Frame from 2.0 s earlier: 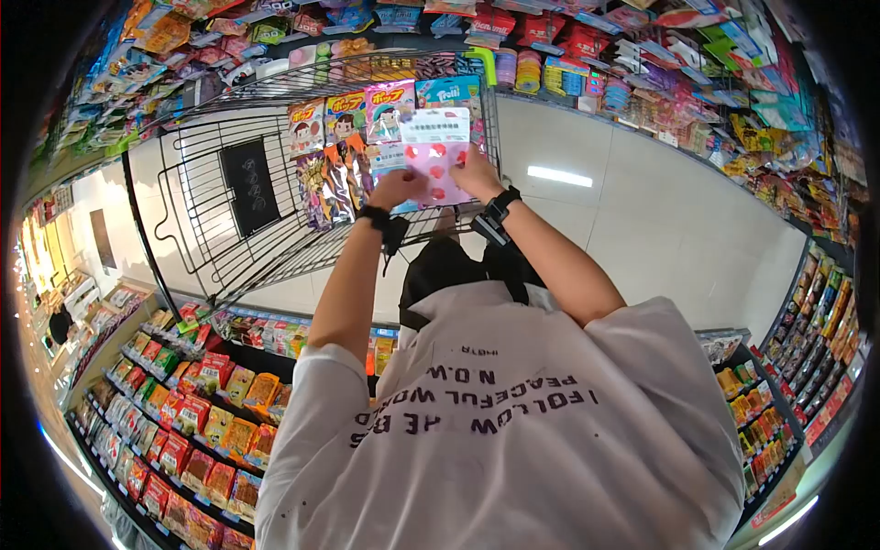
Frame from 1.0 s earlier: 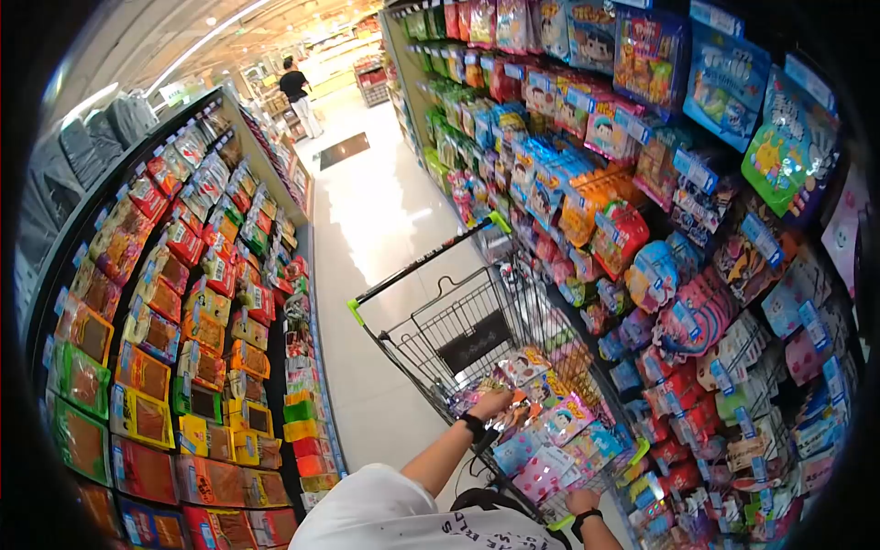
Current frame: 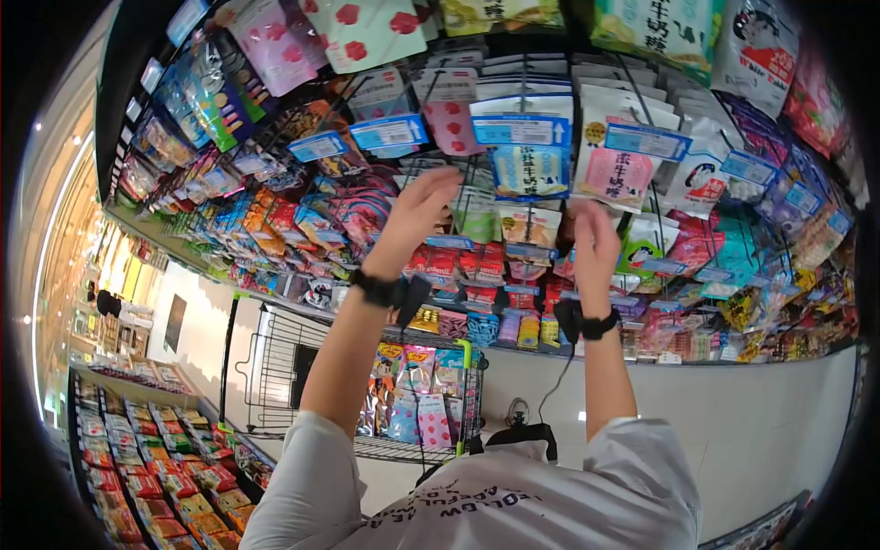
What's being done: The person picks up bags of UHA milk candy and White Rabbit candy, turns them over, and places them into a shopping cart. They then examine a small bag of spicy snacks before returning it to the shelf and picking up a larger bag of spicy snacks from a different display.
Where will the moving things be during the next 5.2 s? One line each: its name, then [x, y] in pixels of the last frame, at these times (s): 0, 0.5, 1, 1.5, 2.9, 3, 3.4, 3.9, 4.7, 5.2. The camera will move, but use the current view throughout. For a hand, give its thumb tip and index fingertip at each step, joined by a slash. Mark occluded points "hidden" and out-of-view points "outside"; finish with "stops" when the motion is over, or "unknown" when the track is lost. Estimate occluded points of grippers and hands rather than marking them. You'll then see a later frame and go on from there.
blue UHA salted milk candy bag: [527, 155] [514, 187] [375, 376] [220, 477] [221, 517] [222, 518] [228, 517] [236, 508] [256, 508] [314, 477]
left hand: [451, 185]/[457, 173] [505, 196]/[499, 176] [362, 416]/[357, 389] [235, 509]/[227, 490] [237, 549]/[224, 524] [239, 549]/[226, 525] [245, 543]/[233, 520] [254, 537]/[230, 517] [267, 523]/[267, 506] [330, 496]/[322, 481]
right hand: [583, 219]/[579, 204] [535, 218]/[540, 197] [375, 399]/[377, 382] [214, 490]/[214, 476] [205, 502]/[214, 505] [207, 503]/[215, 504] [217, 511]/[222, 503] [238, 518]/[239, 504] [261, 510]/[265, 497] [317, 484]/[326, 464]

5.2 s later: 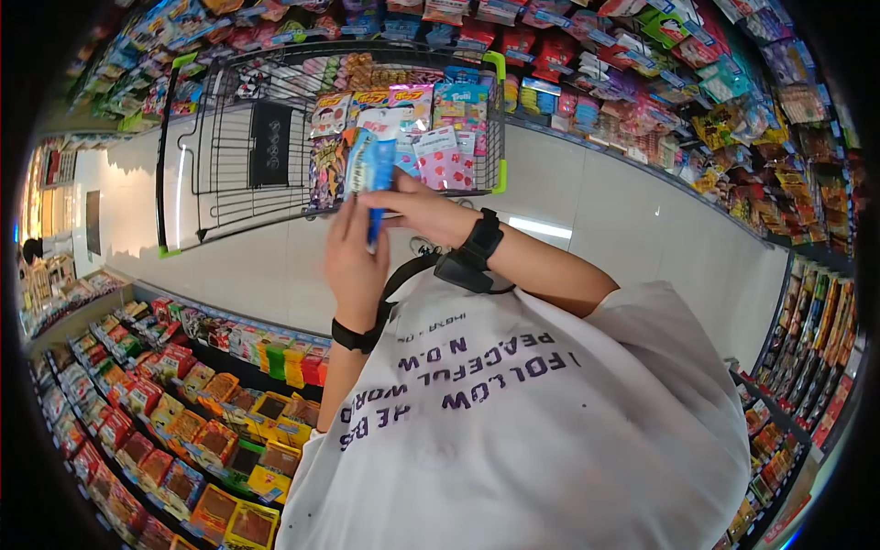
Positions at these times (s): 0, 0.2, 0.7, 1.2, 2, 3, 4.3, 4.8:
blue UHA salted milk candy bag: [373, 172] [410, 166] [337, 127] [328, 116] [328, 116] [328, 116] [328, 116] hidden
blue UHA salted milk candy bag: outside outside outside outside outside outside [268, 56] [275, 92]
left hand: [383, 226]/[368, 197] [398, 195]/[382, 165] [317, 132]/[315, 131] [298, 115]/[309, 118] outside outside [264, 127]/[252, 97] [261, 148]/[272, 105]
right hand: [369, 197]/[364, 174] [414, 165]/[406, 157] [331, 124]/[340, 114] [346, 125]/[343, 133] outside outside [287, 129]/[322, 52] [287, 96]/[302, 67]

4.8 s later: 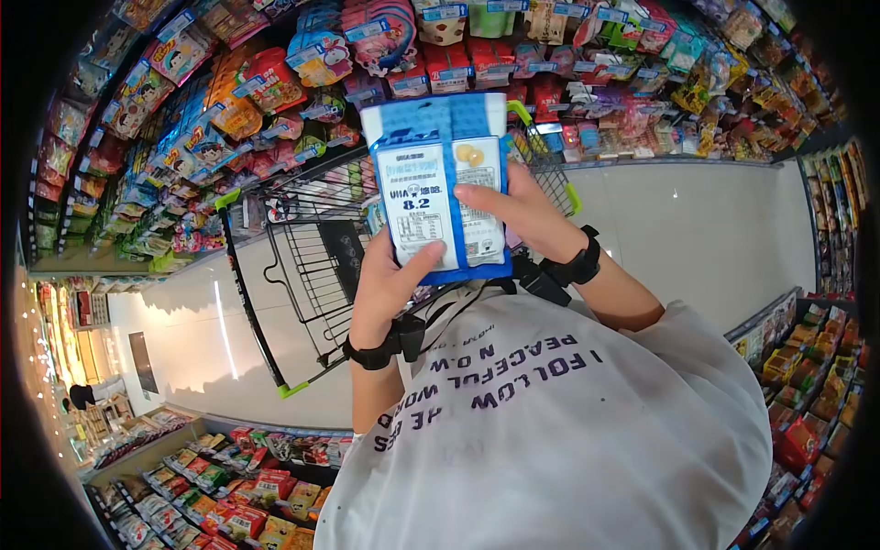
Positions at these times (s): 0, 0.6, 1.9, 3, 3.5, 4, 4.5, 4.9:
blue UHA salted milk candy bag: [441, 188] [428, 209] [427, 165] [380, 216] stops
left hand: [435, 241]/[418, 204] [435, 280]/[416, 232] [444, 243]/[437, 202] [383, 229]/[382, 232] [432, 61]/[444, 59] outside outside outside
right hand: [464, 190]/[450, 165] [444, 181]/[429, 175] [439, 200]/[426, 174] [403, 235]/[401, 235] [633, 124]/[627, 115] outside outside [619, 1]/outside

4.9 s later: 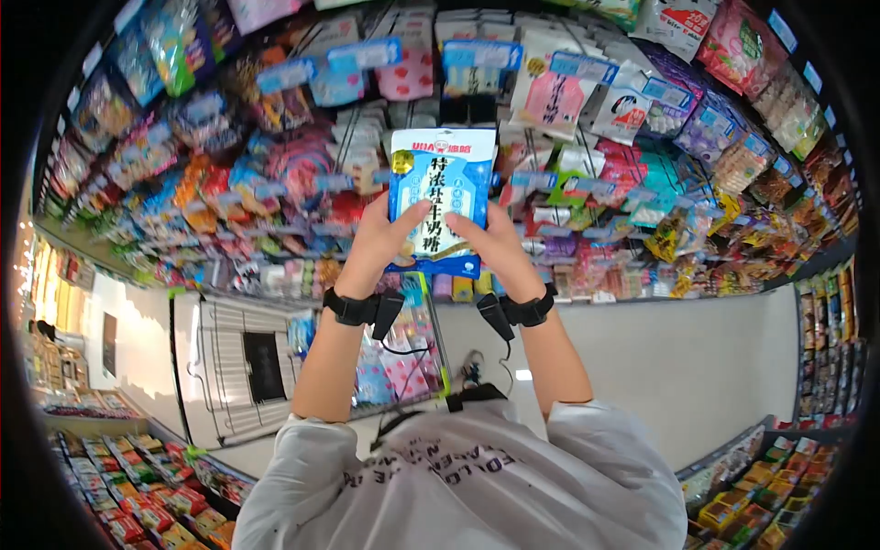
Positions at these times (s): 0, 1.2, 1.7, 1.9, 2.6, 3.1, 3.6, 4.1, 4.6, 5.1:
blue UHA salted milk candy bag: [440, 201] [274, 434] [256, 440] [245, 444] [345, 404] [361, 389] [337, 378] [273, 362] [292, 371] [295, 335]
left hand: [427, 204]/[424, 195] [261, 463]/[266, 444] [245, 469]/[217, 438] [250, 478]/[248, 440] [338, 441]/[331, 409] [335, 414]/[339, 389] [324, 403]/[320, 383] [276, 398]/[268, 377] [269, 389]/[273, 377] [270, 362]/[272, 357]
right hand: [452, 217]/[448, 203] [261, 448]/[270, 432] [241, 436]/[252, 427] [237, 458]/[241, 448] [364, 415]/[364, 366] [374, 375]/[368, 350] [358, 369]/[345, 351] [266, 390]/[271, 369] [281, 375]/[289, 367] [292, 337]/[309, 329]

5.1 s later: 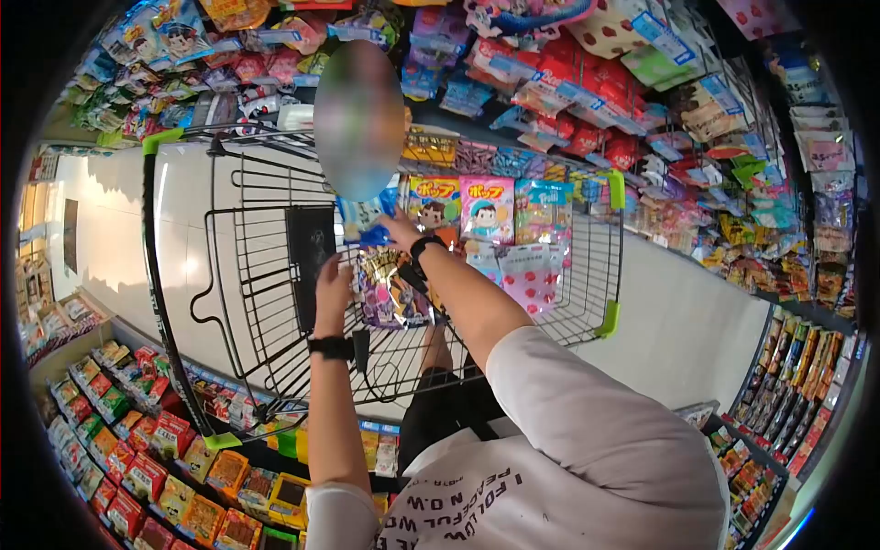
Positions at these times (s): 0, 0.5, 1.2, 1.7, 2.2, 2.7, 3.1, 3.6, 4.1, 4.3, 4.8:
pink and white UHA milk candy bag: [822, 143] [822, 143] [822, 143] [822, 143] [840, 190] [747, 298] [663, 530] outside outside outside outside
left hand: [347, 265]/[341, 254] [407, 312]/[413, 305] [713, 254]/[701, 236] [832, 154]/[824, 131] [850, 217]/[846, 198] [756, 355]/[747, 326] [665, 537]/[648, 541] outside outside outside outside
right hand: [375, 218]/[393, 205] [560, 320]/[558, 306] [649, 323]/[637, 320] [835, 186]/[839, 174] [852, 227]/[849, 206] [755, 328]/[752, 298] [696, 534]/[696, 526] outside outside outside outside

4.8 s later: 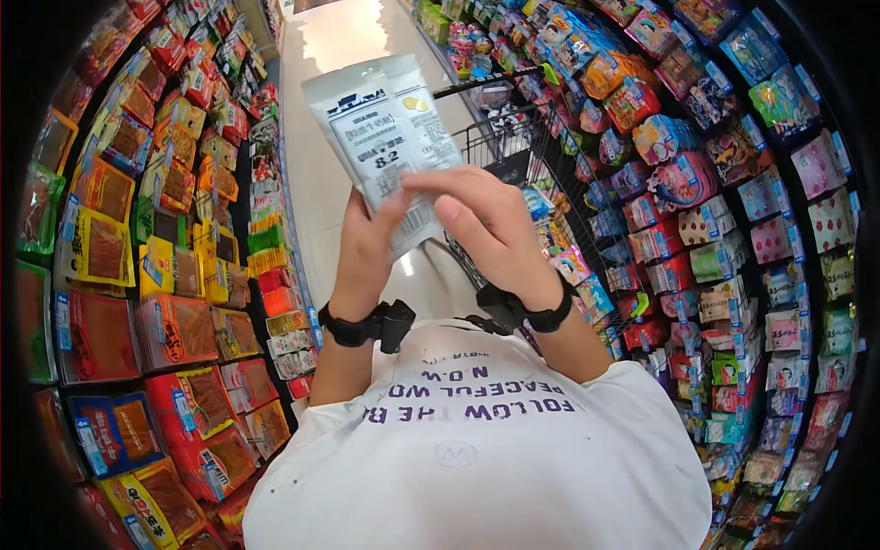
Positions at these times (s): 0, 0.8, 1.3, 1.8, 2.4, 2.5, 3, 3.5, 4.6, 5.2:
pink and white UHA milk candy bag: [389, 154] [506, 222] [574, 289] [644, 341] [641, 356] [637, 340] [561, 239] [552, 231] hidden hidden
pink and white UHA milk candy bag: [784, 330] [784, 330] [784, 330] [784, 330] [784, 330] [784, 330] [784, 330] [784, 330] [784, 330] [778, 352]
left hand: [401, 189]/[398, 161] [496, 256]/[497, 233] [552, 293]/[565, 292] [648, 362]/[646, 352] [632, 354]/[631, 336] [623, 335]/[624, 324] [559, 230]/[556, 230] [557, 245]/[553, 244] [785, 324]/[787, 317] [779, 358]/[776, 354]
right hand: [440, 200]/[434, 167] [541, 232]/[529, 220] [622, 304]/[600, 297] [643, 404]/[651, 374] [661, 372]/[655, 357] [658, 353]/[652, 340] [565, 246]/[563, 248] [544, 248]/[543, 253] [776, 359]/[786, 361] [776, 370]/[779, 367]

